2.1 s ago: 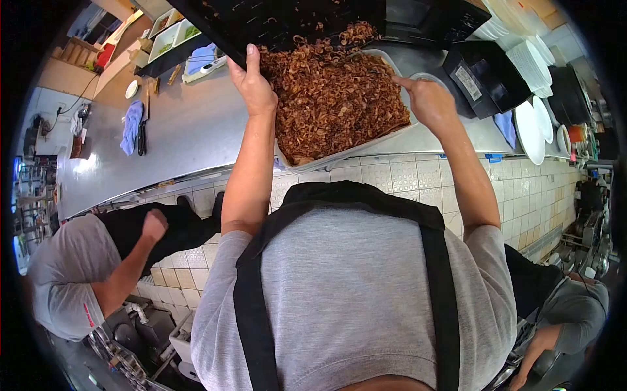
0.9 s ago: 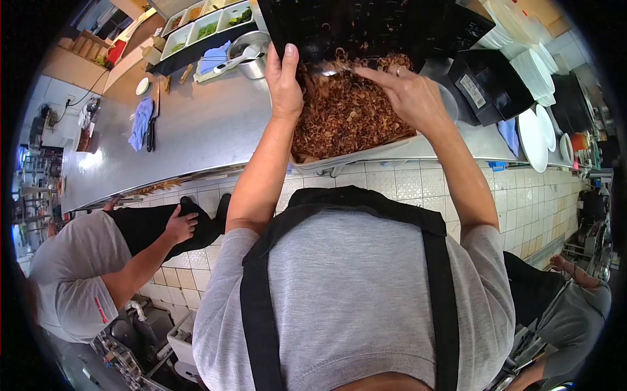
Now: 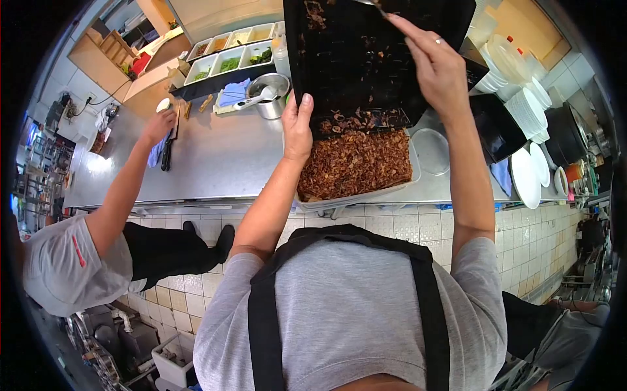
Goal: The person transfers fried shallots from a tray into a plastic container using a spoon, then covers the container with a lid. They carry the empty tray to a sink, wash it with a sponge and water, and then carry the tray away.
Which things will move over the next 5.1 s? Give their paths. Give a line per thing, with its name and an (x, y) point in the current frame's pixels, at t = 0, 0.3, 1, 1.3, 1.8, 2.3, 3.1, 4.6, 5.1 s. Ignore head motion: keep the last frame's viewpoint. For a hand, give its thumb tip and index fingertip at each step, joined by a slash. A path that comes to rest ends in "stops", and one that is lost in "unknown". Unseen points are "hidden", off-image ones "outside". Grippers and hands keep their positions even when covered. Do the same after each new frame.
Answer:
black rectangular tray: (367, 57) (353, 45) (365, 49) (348, 51) (344, 55) (341, 61) (360, 71) (356, 79) (337, 80)
metal spoon: (375, 7) (340, 86) (336, 38) (386, 36) (376, 38) (410, 53) (352, 126) (401, 93) (368, 141)
left hand: (308, 95)/(308, 79) (293, 94)/(296, 80) (300, 93)/(304, 81) (285, 94)/(290, 82) (282, 91)/(293, 82) (277, 92)/(287, 79) (310, 99)/(305, 81) (292, 93)/(295, 78) (277, 91)/(288, 79)
right hand: (411, 45)/(394, 22) (393, 98)/(367, 82) (386, 64)/(362, 44) (424, 65)/(407, 46) (418, 70)/(400, 49) (436, 89)/(425, 69) (376, 156)/(366, 137) (425, 127)/(418, 110) (401, 157)/(388, 144)

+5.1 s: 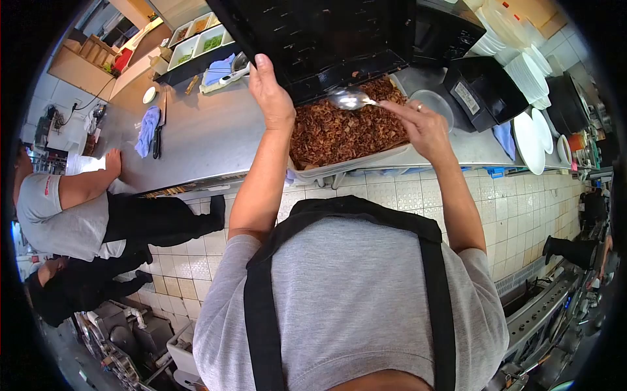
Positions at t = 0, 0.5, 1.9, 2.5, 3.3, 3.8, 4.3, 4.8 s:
black rectangular tray: (323, 39) (327, 43) (281, 64) (195, 138) (205, 135) stops
metal spoon: (362, 101) (374, 98) (352, 103) (330, 116) (311, 103) (320, 145) stops
left hand: (258, 55)/(270, 44) (262, 65)/(267, 49) (220, 96)/(228, 79) (189, 180)/(197, 172) (272, 155)/(269, 144) (292, 160)/(285, 145) (305, 174)/(295, 154) (306, 176)/(298, 162)
right hand: (399, 116)/(385, 103) (413, 120)/(400, 105) (390, 122)/(378, 111) (362, 122)/(344, 115) (352, 106)/(333, 97) (354, 141)/(340, 139) (357, 143)/(354, 143) (359, 149)/(351, 146)

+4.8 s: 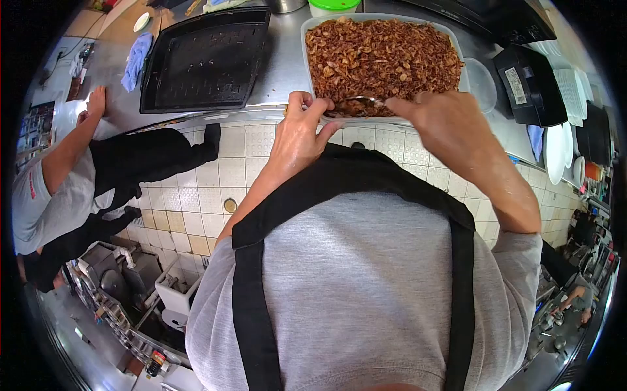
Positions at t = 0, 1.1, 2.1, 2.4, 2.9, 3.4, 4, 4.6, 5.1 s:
metal spoon: (372, 101) (375, 78) (340, 45) (349, 39) (398, 40) (452, 75) (464, 89) (476, 102) (477, 69)
left hand: (337, 126)/(328, 107) (336, 123)/(334, 116) (336, 126)/(334, 119) (335, 127)/(333, 119) (333, 126)/(333, 117) (328, 109)/(318, 89) (422, 131)/(438, 121) (428, 123)/(446, 117) (431, 125)/(442, 117)
right hand: (420, 117)/(409, 108) (423, 93)/(414, 85) (382, 62)/(380, 59) (392, 57)/(393, 59) (448, 61)/(438, 50) (487, 101)/(479, 89) (490, 103)/(482, 96) (507, 112)/(494, 106) (509, 88)/(493, 73)

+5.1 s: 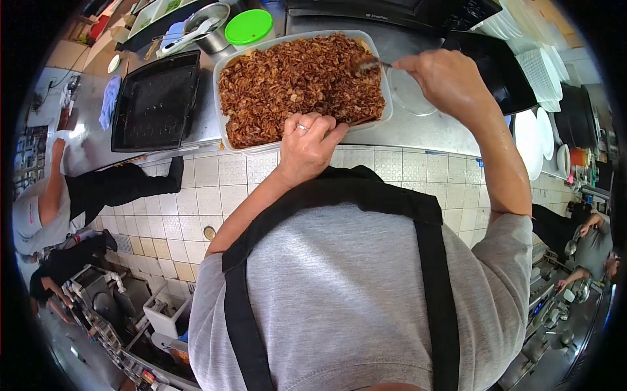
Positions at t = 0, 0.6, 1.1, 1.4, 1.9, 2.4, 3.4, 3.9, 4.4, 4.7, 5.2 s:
metal spoon: (376, 64) (351, 45) (338, 57) (340, 66) (307, 96) (327, 69) (306, 92) (349, 107) (366, 83) (352, 80) (340, 67)
left hand: (333, 138)/(343, 127) (320, 142)/(328, 133) (291, 145)/(291, 138) (278, 151)/(280, 143) (274, 155)/(279, 144) (280, 150)/(279, 144) (283, 150)/(279, 144) stops
right hand: (421, 72)/(400, 62) (399, 60)/(378, 46) (383, 74)/(369, 61) (369, 81)/(360, 71) (355, 111)/(335, 97) (375, 81)/(354, 72) (343, 96)/(326, 92) (388, 112)/(375, 106) (409, 99)/(394, 91) (403, 95)/(381, 83) (378, 75)/(364, 68)

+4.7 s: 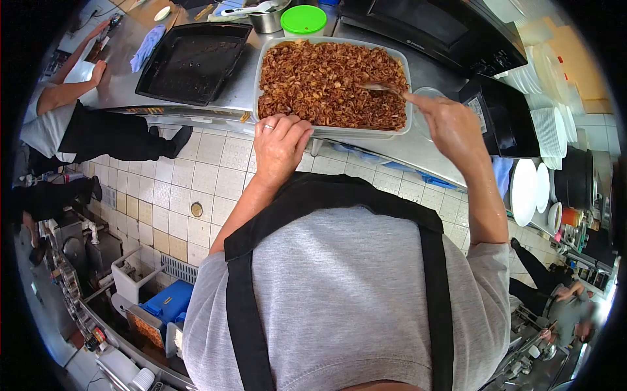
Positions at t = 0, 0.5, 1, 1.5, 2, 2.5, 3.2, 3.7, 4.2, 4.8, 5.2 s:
metal spoon: (385, 89) (376, 77) (395, 106) (390, 87) (210, 74) (174, 79) stops
rectangular plastic container of fried shallots: (333, 86) (333, 86) (333, 86) (333, 86) (333, 86) (333, 86) (333, 86) (333, 86) (333, 86) (339, 92) (282, 104)
translucent rectangular plastic lid: hidden hidden hidden hidden hidden hidden hidden hidden hidden (374, 132) (376, 101)
right hand: (425, 112)/(410, 97) (407, 91)/(397, 82) (413, 139)/(413, 138) (409, 120)/(407, 119) (212, 79)/(203, 79) unknown

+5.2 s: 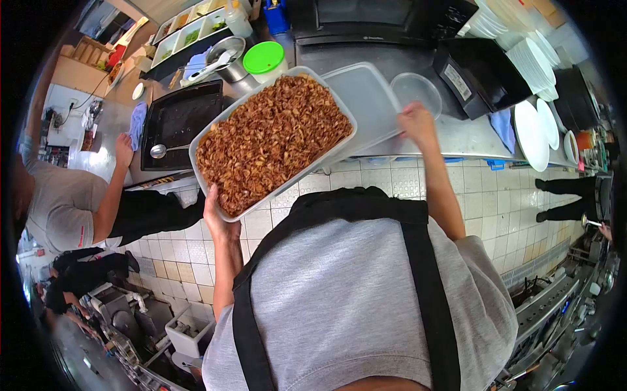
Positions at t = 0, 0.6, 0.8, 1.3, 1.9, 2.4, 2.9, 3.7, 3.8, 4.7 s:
black rectangular tray: (182, 125) (182, 125) (182, 125) (182, 125) (182, 125) (182, 125) (182, 125) (182, 125) (182, 125) (195, 131)
rectangular plastic container of fried shallots: (273, 143) (304, 129) (312, 116) stops
translucent rectangular plastic lid: (358, 108) (319, 91) (307, 115) (315, 111) (317, 113) (316, 115) (318, 115) (309, 116) (308, 116) (304, 100)
left hand: (213, 187)/(220, 174) (257, 149)/(269, 143) (242, 143)/(259, 135) (245, 140)/(248, 128) (259, 140)/(245, 129) (261, 141)/(250, 131) (266, 130)/(245, 104) (265, 152)/(247, 144) (270, 161)/(255, 152) (191, 187)/(178, 186)
right hand: (402, 114)/(403, 112) (317, 125)/(302, 108) (289, 172)/(271, 151) (368, 68)/(380, 51) (386, 85)/(393, 76) (381, 89)/(387, 76) (362, 83)/(359, 59) (364, 89)/(366, 70) (364, 98)/(365, 77) (349, 84)/(342, 73)

